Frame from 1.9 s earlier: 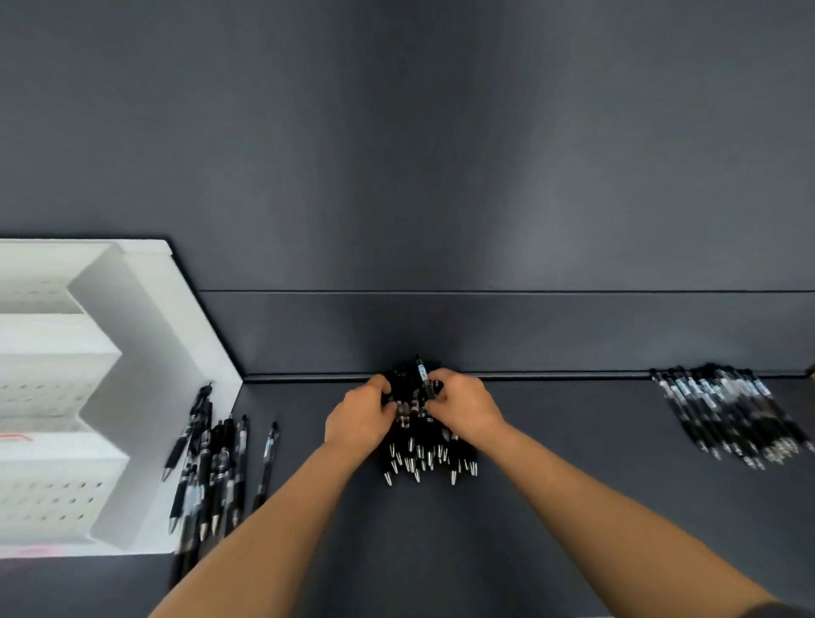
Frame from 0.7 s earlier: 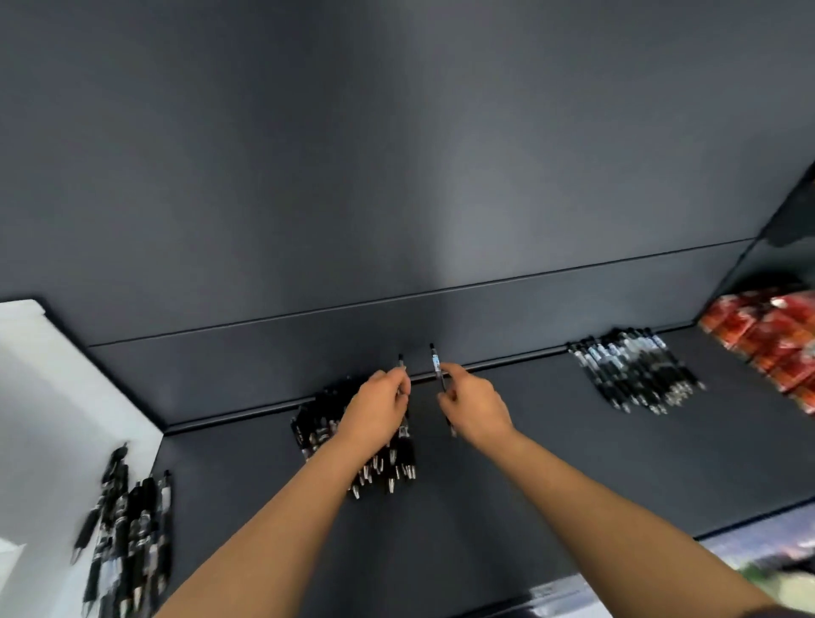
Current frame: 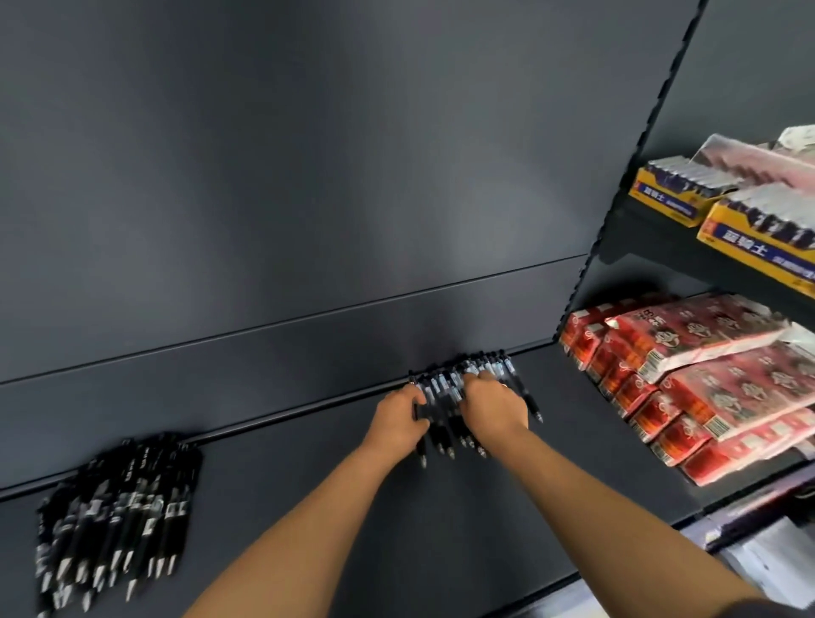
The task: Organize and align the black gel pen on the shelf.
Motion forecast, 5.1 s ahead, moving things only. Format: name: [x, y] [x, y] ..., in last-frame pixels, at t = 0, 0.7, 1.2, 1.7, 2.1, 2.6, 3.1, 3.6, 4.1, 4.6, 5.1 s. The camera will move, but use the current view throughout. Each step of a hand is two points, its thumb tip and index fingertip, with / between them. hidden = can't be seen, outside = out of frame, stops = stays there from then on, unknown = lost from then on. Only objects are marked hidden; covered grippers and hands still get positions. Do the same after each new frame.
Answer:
black gel pen with pale blue label: outside outside outside outside outside outside outside [114, 485] [388, 413] [475, 404] hidden
black gel pen with pale blue label: hidden hidden hidden hidden hidden hidden outside [95, 482] [346, 442] [424, 409] hidden
left hand: [419, 419]/[423, 403] [410, 404]/[406, 396] [167, 458]/[165, 451] outside outside outside outside [94, 493]/[97, 486] [346, 439]/[360, 422] [427, 415]/[432, 395] [453, 408]/[451, 390]
right hand: [473, 399]/[472, 388] [431, 394]/[430, 383] [192, 448]/[202, 432] outside outside outside outside [130, 490]/[132, 460] [400, 422]/[395, 403] [479, 400]/[475, 391] [479, 396]/[472, 380]

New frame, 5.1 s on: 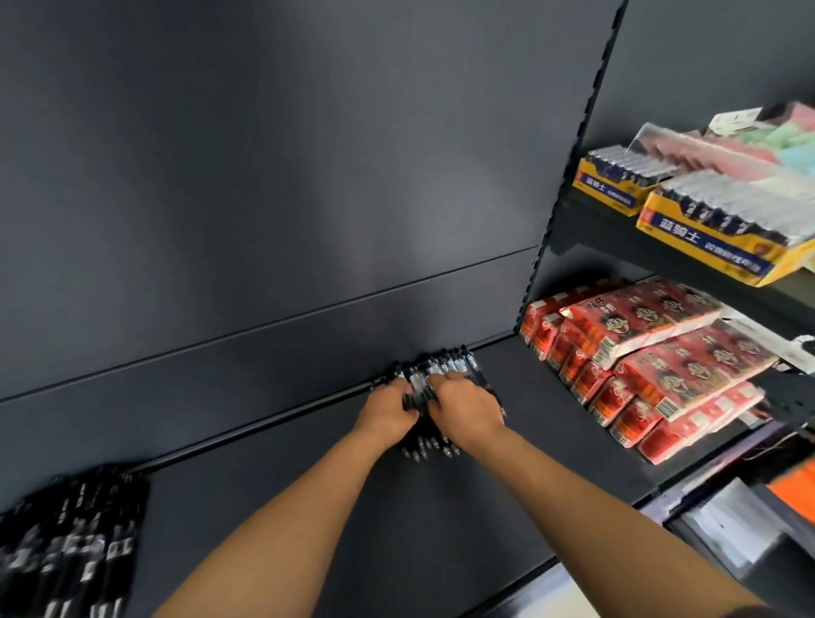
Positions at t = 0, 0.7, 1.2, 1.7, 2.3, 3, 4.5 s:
left hand: [413, 410]/[412, 391] [199, 463]/[196, 455] outside outside outside outside outside
right hand: [438, 396]/[432, 380] [238, 442]/[246, 423] outside outside outside outside outside

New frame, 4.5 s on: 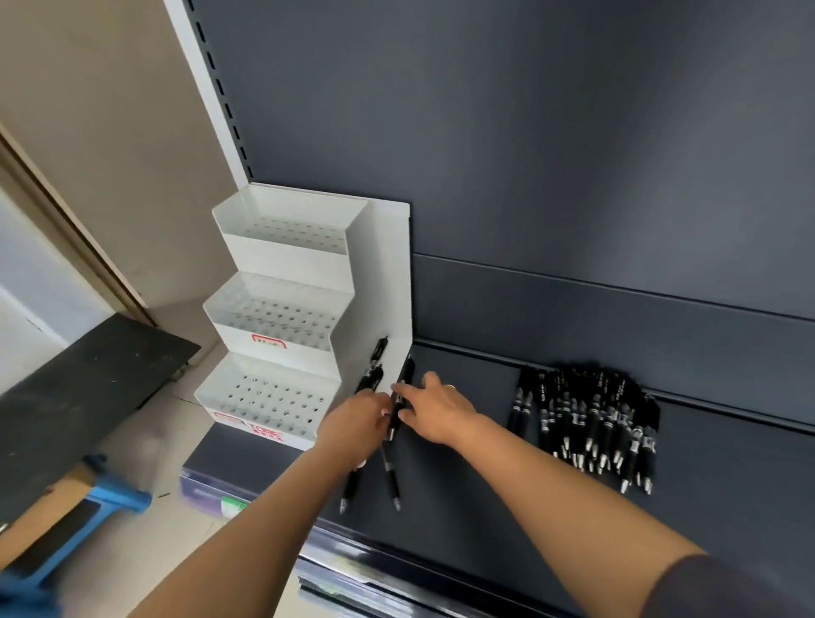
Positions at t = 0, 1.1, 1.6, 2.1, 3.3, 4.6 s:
black gel pen: [400, 398] [469, 432] [415, 402] [423, 406] [658, 446] hidden
black gel pen with pale blue label: [390, 474] [417, 458] [418, 459] [447, 442] [758, 436] hidden
left hand: [381, 410]/[389, 406] [412, 431]/[435, 428] [408, 398]/[408, 408] [423, 402]/[420, 403] [702, 428]/[696, 412] [778, 446]/[770, 435]
right hand: [400, 409]/[394, 386] [468, 426]/[462, 389] [413, 415]/[413, 386] [441, 441]/[451, 438] [759, 451]/[754, 454] outside

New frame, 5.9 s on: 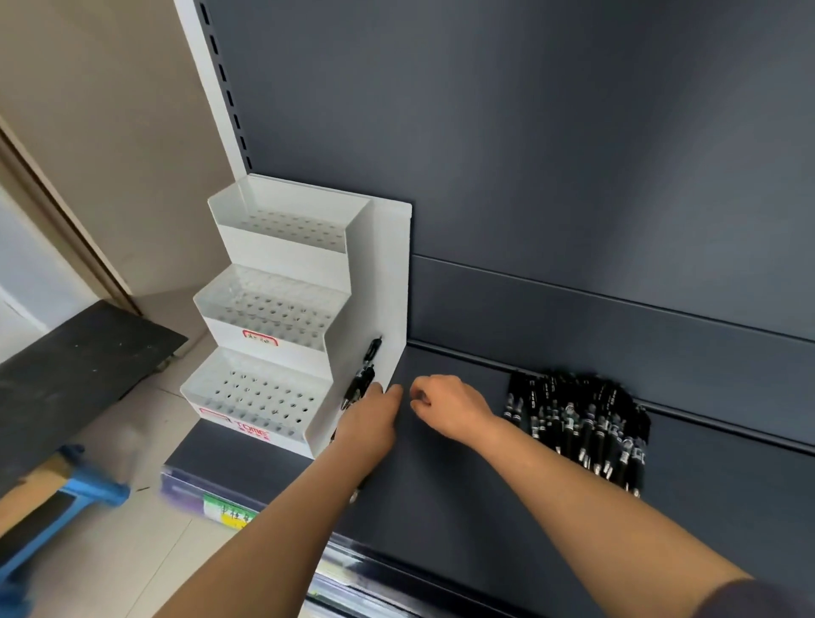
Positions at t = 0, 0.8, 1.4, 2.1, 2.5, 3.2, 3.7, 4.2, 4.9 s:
black gel pen: hidden [443, 436] [491, 422] [511, 425] hidden hidden hidden hidden hidden
black gel pen: hidden [369, 398] [436, 421] hidden hidden hidden hidden hidden hidden
black gel pen: [367, 363] [367, 363] [367, 363] [456, 391] [508, 413] [581, 412] hidden hidden hidden
black gel pen with pale blue label: hidden hidden hidden hidden hidden [578, 419] [718, 453] outside hidden
left hand: [379, 416]/[390, 400] [371, 410]/[382, 385] [438, 403]/[450, 393] [438, 396]/[447, 372] [472, 408]/[480, 384] [535, 429]/[531, 397] [676, 439]/[678, 406] outside outside
right hand: [412, 397]/[411, 395] [431, 431]/[434, 431] [488, 414]/[485, 397] [512, 415]/[511, 402] [532, 423]/[526, 407] [585, 424]/[581, 385] [723, 448]/[721, 409] outside outside

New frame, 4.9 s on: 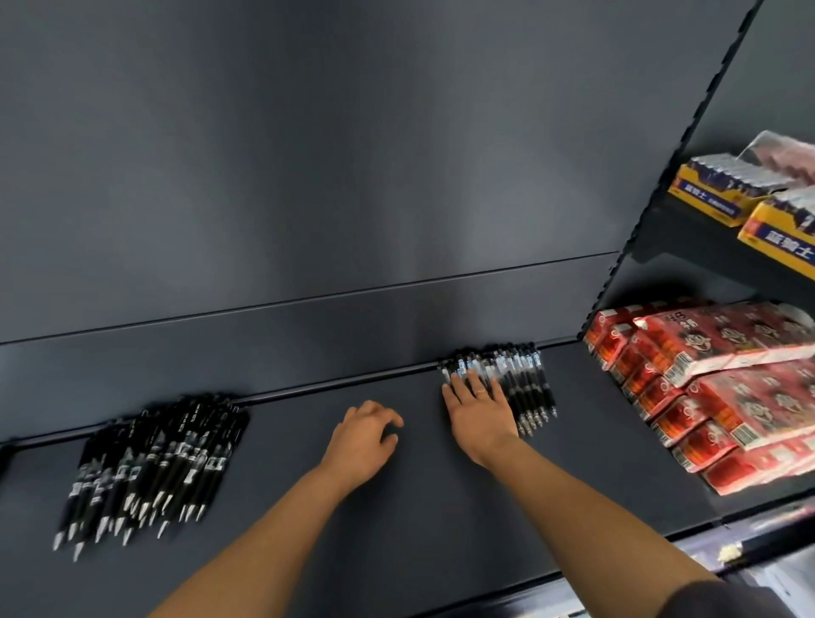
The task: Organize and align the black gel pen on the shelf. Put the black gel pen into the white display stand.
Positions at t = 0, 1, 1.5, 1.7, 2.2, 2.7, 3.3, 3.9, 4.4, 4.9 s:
black gel pen: hidden hidden [81, 480] [59, 484] outside outside outside outside outside outside
left hand: [394, 430]/[401, 415] [20, 499]/[32, 463] outside outside outside outside outside outside outside outside
right hand: [463, 409]/[446, 377] [76, 470]/[86, 457] [52, 502]/[52, 468] [34, 504]/[47, 459] outside outside outside outside outside outside

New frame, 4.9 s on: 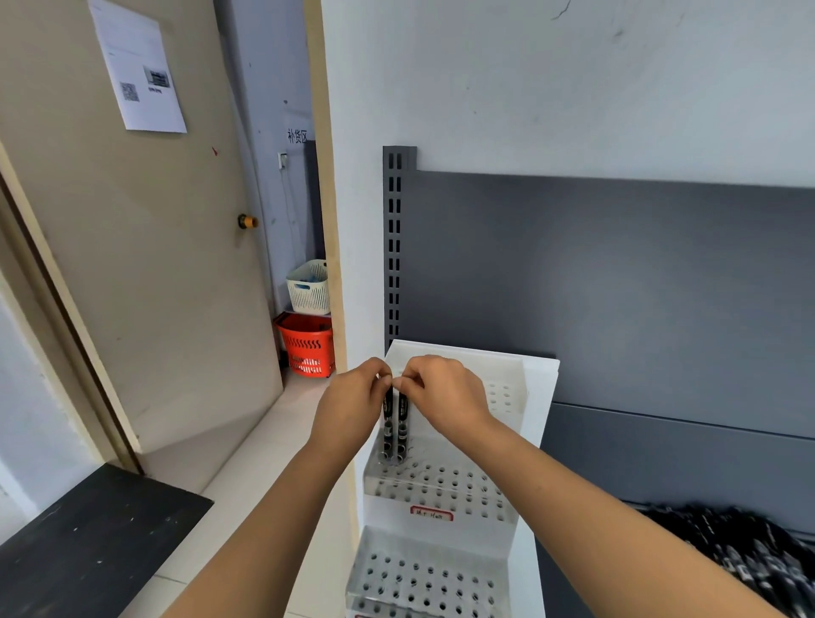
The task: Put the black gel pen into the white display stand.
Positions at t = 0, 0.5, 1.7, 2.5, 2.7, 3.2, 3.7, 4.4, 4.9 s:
black gel pen: hidden hidden hidden [680, 582] [665, 588] [662, 526] [512, 429] [421, 413] [417, 422]
black gel pen: hidden hidden hidden [728, 554] [733, 553] [696, 519] [565, 436] [467, 408] [438, 417]
left hand: [385, 374]/[386, 376] [405, 369]/[404, 358] [692, 509]/[683, 500] [668, 532]/[662, 518] [665, 546]/[646, 508] [651, 484]/[658, 476] [501, 392]/[509, 354] [422, 383]/[416, 367] [414, 366]/[409, 364]
right hand: [394, 373]/[405, 384] [446, 360]/[442, 361] [703, 536]/[691, 517] [717, 515]/[710, 495] [721, 510]/[709, 481] [694, 456]/[691, 447] [573, 370]/[574, 380] [482, 352]/[473, 362] [431, 365]/[428, 372]

